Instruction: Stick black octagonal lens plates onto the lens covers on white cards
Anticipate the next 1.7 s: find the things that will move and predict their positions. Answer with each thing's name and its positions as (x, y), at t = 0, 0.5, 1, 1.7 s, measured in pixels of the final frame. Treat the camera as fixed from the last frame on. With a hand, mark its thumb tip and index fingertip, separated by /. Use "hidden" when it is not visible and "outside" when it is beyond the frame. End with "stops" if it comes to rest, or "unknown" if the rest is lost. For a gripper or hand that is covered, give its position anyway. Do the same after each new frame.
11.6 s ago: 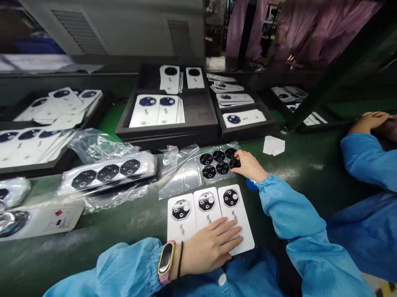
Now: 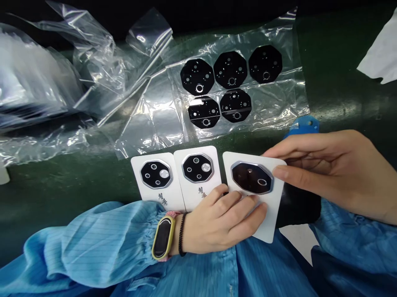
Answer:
black octagonal lens plate: (252, 178) (257, 183) (263, 174) (252, 168)
white card with lens cover: (252, 196) (263, 207) (271, 188) (256, 202)
left hand: (242, 212)/(262, 206) (244, 210)/(261, 207) (246, 213)/(256, 203) (236, 217)/(244, 204)
right hand: (256, 166)/(250, 173) (258, 187)/(264, 183) (259, 158)/(253, 156) (264, 130)/(267, 147)

